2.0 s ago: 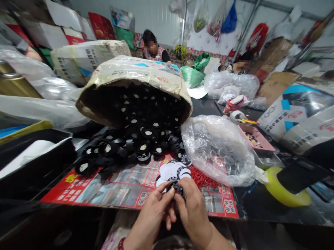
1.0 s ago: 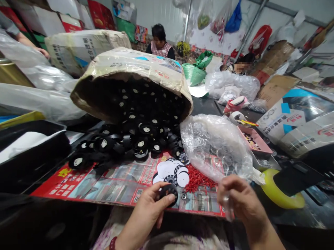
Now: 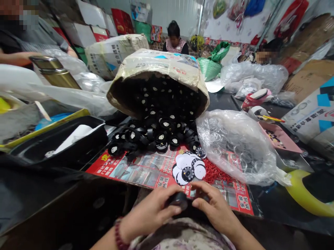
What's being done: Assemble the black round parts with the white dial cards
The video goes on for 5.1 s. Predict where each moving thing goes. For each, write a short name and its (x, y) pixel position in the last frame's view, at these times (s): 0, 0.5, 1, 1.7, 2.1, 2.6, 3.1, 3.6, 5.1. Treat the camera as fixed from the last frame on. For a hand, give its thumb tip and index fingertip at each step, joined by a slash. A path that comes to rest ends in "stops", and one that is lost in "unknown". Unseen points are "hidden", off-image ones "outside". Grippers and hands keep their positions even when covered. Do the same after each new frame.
black round casing: hidden hidden hidden hidden (152, 203) (150, 195) (166, 178) (174, 181) (181, 189)
left hand: (184, 205)/(189, 193) (113, 147)/(108, 134) (134, 135)/(132, 129) (137, 159)/(131, 146) (152, 206)/(152, 192) (153, 204)/(151, 186) (165, 174)/(167, 167) (170, 176)/(177, 176) (183, 190)/(185, 181)
right hand: (196, 195)/(192, 185) (196, 174)/(198, 172) (199, 175)/(198, 168) (197, 184)/(196, 173) (171, 226)/(161, 210) (201, 182)/(197, 180) (203, 172)/(201, 171) (195, 190)/(189, 195) (187, 184)/(183, 182)

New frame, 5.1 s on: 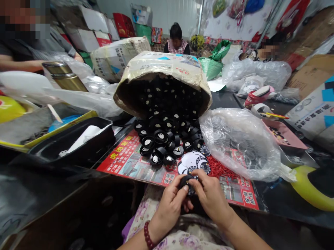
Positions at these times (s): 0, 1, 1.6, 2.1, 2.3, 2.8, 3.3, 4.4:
black round casing: (187, 184) (184, 182) (190, 176) (192, 177) (194, 179) (192, 179) (192, 181) (188, 181)
round printed dial card: (190, 185) (184, 182) (190, 176) (192, 177) (194, 179) (192, 179) (192, 181) (187, 180)
left hand: (189, 185)/(191, 177) (187, 181)/(187, 176) (190, 175)/(192, 176) (195, 180)/(192, 169) (197, 180)/(195, 171) (197, 180)/(195, 172) (194, 179)/(194, 174) (195, 179)/(191, 177)
right hand: (193, 179)/(189, 178) (223, 180)/(224, 185) (198, 185)/(199, 189) (202, 181)/(198, 184) (199, 181)/(194, 183) (198, 181)/(196, 182) (194, 181)/(199, 176) (247, 161)/(243, 161)

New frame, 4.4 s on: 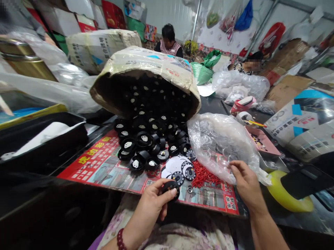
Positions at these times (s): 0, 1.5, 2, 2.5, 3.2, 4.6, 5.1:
black round casing: hidden (135, 171) (148, 179) (169, 187) (177, 190) hidden hidden
round printed dial card: (178, 178) (178, 178) hidden hidden (179, 191) hidden hidden
left hand: (179, 188)/(175, 184) (135, 178)/(138, 169) (149, 181)/(149, 166) (168, 186)/(169, 177) (180, 191)/(177, 186) unknown
right hand: (231, 167)/(227, 167) (181, 183)/(180, 177) unknown

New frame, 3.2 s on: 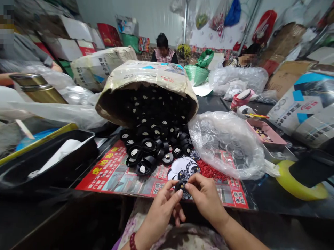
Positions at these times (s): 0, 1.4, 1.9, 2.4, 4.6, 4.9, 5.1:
round printed dial card: (185, 190) hidden hidden (186, 183) hidden (185, 190) (188, 188)
clear plastic cover: hidden hidden hidden hidden hidden (226, 156) (245, 178)
right hand: (187, 183)/(187, 190) (222, 173)/(220, 174) (188, 187)/(191, 188) (192, 187)/(191, 190) (234, 156)/(231, 157) (229, 157)/(229, 160) (240, 167)/(237, 167)

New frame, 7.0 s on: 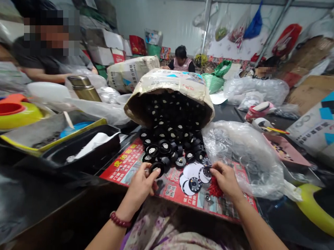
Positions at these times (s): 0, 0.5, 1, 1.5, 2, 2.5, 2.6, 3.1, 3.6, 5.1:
black round casing: (156, 170) (185, 184) (192, 197) (191, 199) (196, 203) (195, 204) (195, 204) (195, 205) (193, 202) (195, 200)
round printed dial card: (207, 172) (198, 197) (195, 197) (192, 198) (197, 203) (196, 204) (196, 204) (195, 205) (193, 202) (195, 200)
left hand: (162, 168)/(157, 166) (185, 182)/(188, 178) (195, 199)/(195, 189) (194, 202)/(195, 192) (198, 201)/(198, 195) (197, 202)/(197, 194) (198, 202)/(199, 194) (197, 203)/(197, 196) (196, 202)/(194, 192) (198, 203)/(194, 190)
right hand: (211, 168)/(211, 171) (207, 201)/(194, 197) (198, 190)/(197, 195) (196, 200)/(192, 202) (215, 188)/(212, 193) (213, 192)/(202, 190) (206, 201)/(194, 198) (215, 195)/(209, 196) (224, 194)/(223, 199) (204, 199)/(200, 203)

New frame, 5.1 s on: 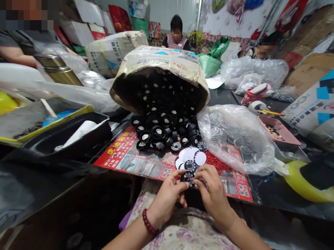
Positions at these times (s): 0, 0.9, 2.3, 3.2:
left hand: (192, 182)/(189, 171) (194, 187)/(192, 174) (195, 183)/(193, 173) (190, 175)/(193, 170)
right hand: (197, 178)/(194, 182) (205, 175)/(206, 180) (195, 184)/(197, 172) (196, 181)/(192, 180)

